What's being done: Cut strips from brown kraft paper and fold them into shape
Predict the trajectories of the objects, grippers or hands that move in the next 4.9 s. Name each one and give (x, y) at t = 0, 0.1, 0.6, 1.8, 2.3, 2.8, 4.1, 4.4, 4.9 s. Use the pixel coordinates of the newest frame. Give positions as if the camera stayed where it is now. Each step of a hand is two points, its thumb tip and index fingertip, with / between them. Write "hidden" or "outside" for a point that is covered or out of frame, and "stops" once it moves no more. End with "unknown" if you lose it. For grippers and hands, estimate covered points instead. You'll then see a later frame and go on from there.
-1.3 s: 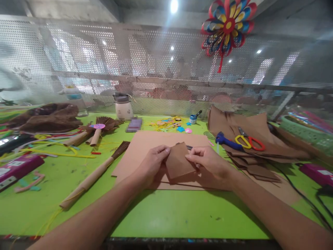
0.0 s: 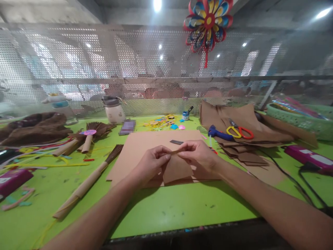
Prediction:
small brown kraft paper piece: (177, 160) (177, 160) (178, 168) (180, 173) (180, 176) (184, 176) (187, 170) (187, 170) (183, 171)
left hand: (175, 156)/(172, 157) (175, 155)/(172, 154) (172, 154)/(167, 155) (178, 162)/(177, 172) (178, 162)/(175, 174) (178, 164)/(172, 168) (179, 158)/(173, 171) (180, 161)/(174, 166) (179, 161)/(174, 170)
right hand: (179, 155)/(177, 153) (179, 154)/(178, 152) (183, 155)/(182, 152) (181, 158)/(180, 156) (185, 160)/(178, 156) (178, 159)/(182, 160) (182, 154)/(188, 156) stops

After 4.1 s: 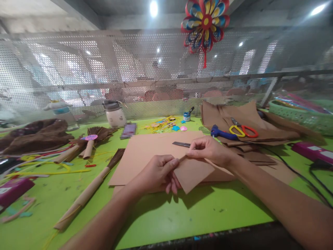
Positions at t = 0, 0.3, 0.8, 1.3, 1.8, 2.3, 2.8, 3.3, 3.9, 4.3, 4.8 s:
small brown kraft paper piece: (192, 173) (192, 173) (188, 174) (188, 177) (186, 179) (187, 175) (185, 176) (186, 171) (188, 169) (183, 170) (180, 172)
left hand: (183, 160)/(178, 174) (185, 163)/(179, 169) (183, 163)/(178, 173) (185, 161)/(179, 168) (186, 163)/(178, 167) (184, 161)/(178, 173) (184, 159)/(178, 169) (181, 160)/(176, 167) (182, 161)/(177, 168) (181, 158)/(175, 165) (178, 160)/(178, 163)
right hand: (186, 156)/(192, 158) (185, 155)/(192, 159) (185, 156)/(191, 159) (183, 157)/(189, 161) (182, 160)/(185, 163) (183, 156)/(187, 160) (182, 157)/(186, 162) (184, 147)/(186, 156) (184, 148)/(187, 156) (183, 149)/(184, 158) (184, 159)/(183, 162)

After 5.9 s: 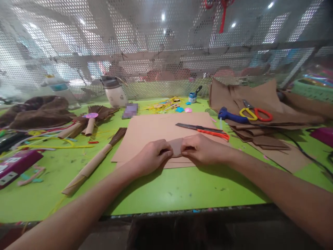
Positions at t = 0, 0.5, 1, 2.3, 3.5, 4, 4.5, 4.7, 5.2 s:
small brown kraft paper piece: (176, 147) (176, 148) (177, 147) (175, 148) (174, 157) (178, 162) stops
left hand: (171, 153)/(171, 157) (169, 154)/(171, 157) (172, 154)/(175, 156) (168, 163)/(170, 167) (166, 144)/(165, 149) (168, 152)/(170, 156) (172, 151)/(172, 154) (172, 151)/(171, 154) (163, 153)/(165, 157)
right hand: (184, 153)/(184, 157) (185, 153)/(185, 156) (185, 153)/(184, 155) (189, 157)/(182, 159) (189, 146)/(186, 151) (187, 150)/(183, 156) (179, 150)/(180, 154) (182, 151)/(183, 155) (186, 153)/(188, 155)

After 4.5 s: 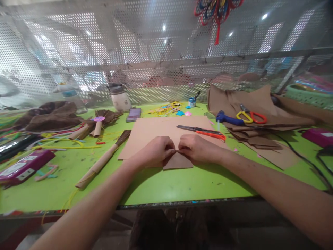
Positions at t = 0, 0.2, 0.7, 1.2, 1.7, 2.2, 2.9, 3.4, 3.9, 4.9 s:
small brown kraft paper piece: (177, 160) (177, 160) (177, 160) (175, 160) (175, 157) (176, 156) (178, 155) (183, 155) stops
left hand: (173, 150)/(173, 153) (173, 150)/(172, 153) (165, 152)/(167, 156) (168, 152)/(173, 149) (178, 146)/(172, 155) (176, 147)/(176, 150) (175, 149)/(174, 155) (175, 150)/(179, 152) (175, 148)/(172, 155) (181, 162)/(184, 159)
right hand: (180, 150)/(181, 154) (182, 150)/(183, 154) (186, 152)/(188, 154) (187, 155)/(187, 158) (184, 149)/(185, 154) (181, 150)/(181, 150) (185, 148)/(186, 152) (184, 147)/(184, 152) (187, 145)/(187, 150) (190, 154)/(184, 154)

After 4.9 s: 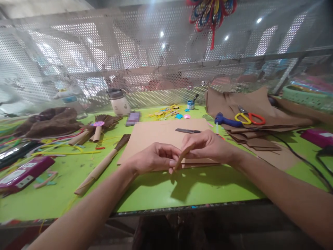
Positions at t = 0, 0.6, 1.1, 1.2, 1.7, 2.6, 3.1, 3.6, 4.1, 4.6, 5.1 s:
small brown kraft paper piece: (181, 159) (178, 160) (177, 162) (177, 163) (177, 163) (177, 160) (177, 161) (177, 161) (174, 158) (176, 160) (179, 160)
left hand: (180, 166)/(183, 163) (174, 151)/(173, 155) (169, 155)/(169, 158) (169, 156)/(170, 158) (171, 155)/(174, 157) (171, 155)/(171, 158) (164, 157)/(170, 161) (168, 157)/(171, 159) (171, 150)/(164, 159) (173, 153)/(174, 157) (174, 155)/(173, 162)
right hand: (188, 158)/(183, 158) (180, 150)/(178, 154) (177, 153)/(176, 154) (177, 154)/(178, 155) (179, 155)/(178, 157) (183, 154)/(183, 158) (187, 155)/(188, 159) (187, 157)/(188, 160) (182, 151)/(184, 157) (180, 153)/(182, 157) (183, 153)/(185, 157)

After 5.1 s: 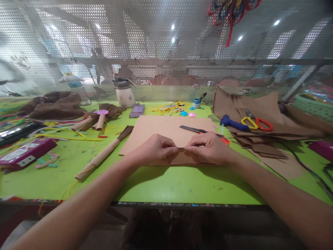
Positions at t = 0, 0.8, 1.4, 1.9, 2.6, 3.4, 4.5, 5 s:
small brown kraft paper piece: (182, 157) (181, 164) (182, 159) (191, 170) (179, 158) (179, 158) (179, 159) (181, 159)
left hand: (177, 151)/(175, 158) (184, 155)/(176, 161) (176, 152)/(177, 155) (183, 161)/(181, 165) (176, 149)/(178, 151) (175, 150)/(176, 153) (177, 150)/(176, 154) (176, 151)/(176, 156)
right hand: (187, 150)/(188, 155) (184, 156)/(184, 160) (190, 151)/(194, 159) (194, 163)/(184, 159) (183, 150)/(180, 154) (181, 152)/(180, 155) (183, 151)/(183, 155) (188, 153)/(190, 157)

